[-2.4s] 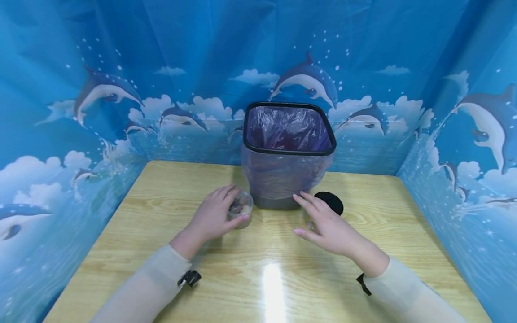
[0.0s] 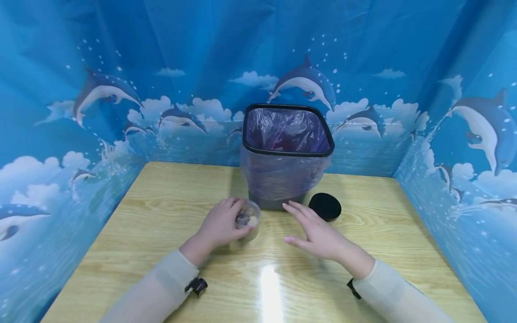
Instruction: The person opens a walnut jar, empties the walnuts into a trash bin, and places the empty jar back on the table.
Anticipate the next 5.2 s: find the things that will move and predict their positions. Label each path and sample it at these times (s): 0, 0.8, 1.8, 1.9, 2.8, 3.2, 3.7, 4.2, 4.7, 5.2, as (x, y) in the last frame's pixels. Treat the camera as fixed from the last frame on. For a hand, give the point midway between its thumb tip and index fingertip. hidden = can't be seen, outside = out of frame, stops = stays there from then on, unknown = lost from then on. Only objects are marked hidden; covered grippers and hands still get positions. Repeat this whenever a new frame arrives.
clear plastic walnut jar: (246, 224) (251, 227) (259, 230) (260, 230) (270, 223) (272, 222) (275, 222) (277, 222) stops
clear plastic jar lid: (246, 214) (251, 216) (257, 218) (258, 218) (262, 212) (262, 211) (261, 212) (261, 214) (262, 215) (264, 219)
left hand: (249, 214) (254, 216) (261, 217) (261, 217) (262, 210) (262, 208) (263, 210) (262, 212) (263, 212) (267, 218)

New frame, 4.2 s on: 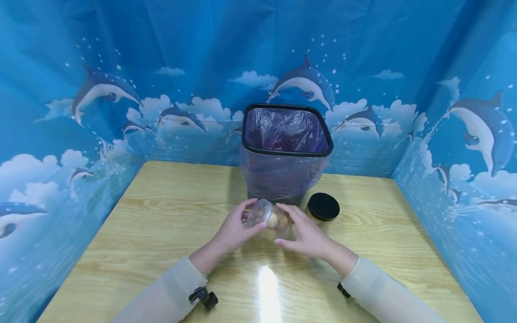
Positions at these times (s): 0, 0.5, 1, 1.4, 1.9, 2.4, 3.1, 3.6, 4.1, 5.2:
clear plastic jar lid: (260, 214) (261, 214) (263, 218) (264, 220) (263, 223) (263, 224) (266, 224) (267, 224) (265, 221) (265, 219)
left hand: (261, 212) (262, 212) (265, 217) (268, 220) (270, 225) (268, 226) (270, 226) (271, 225) (270, 223) (269, 219)

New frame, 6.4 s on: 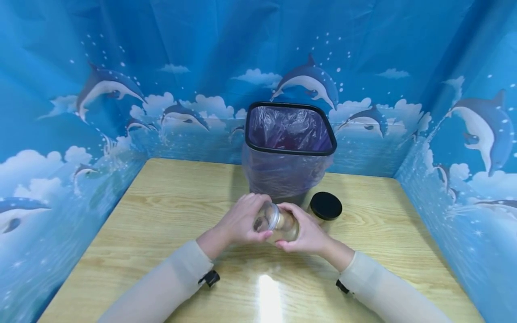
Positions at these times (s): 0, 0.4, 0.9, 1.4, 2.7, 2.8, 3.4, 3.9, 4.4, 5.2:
clear plastic jar lid: (267, 218) (268, 216) (266, 214) (267, 210) stops
left hand: (271, 216) (272, 213) (270, 211) (271, 207) (266, 207) (266, 208) (268, 209) stops
right hand: (277, 225) (277, 223) (276, 222) (276, 219) (272, 216) (272, 217) (277, 218) (278, 219) (278, 218) (282, 215)

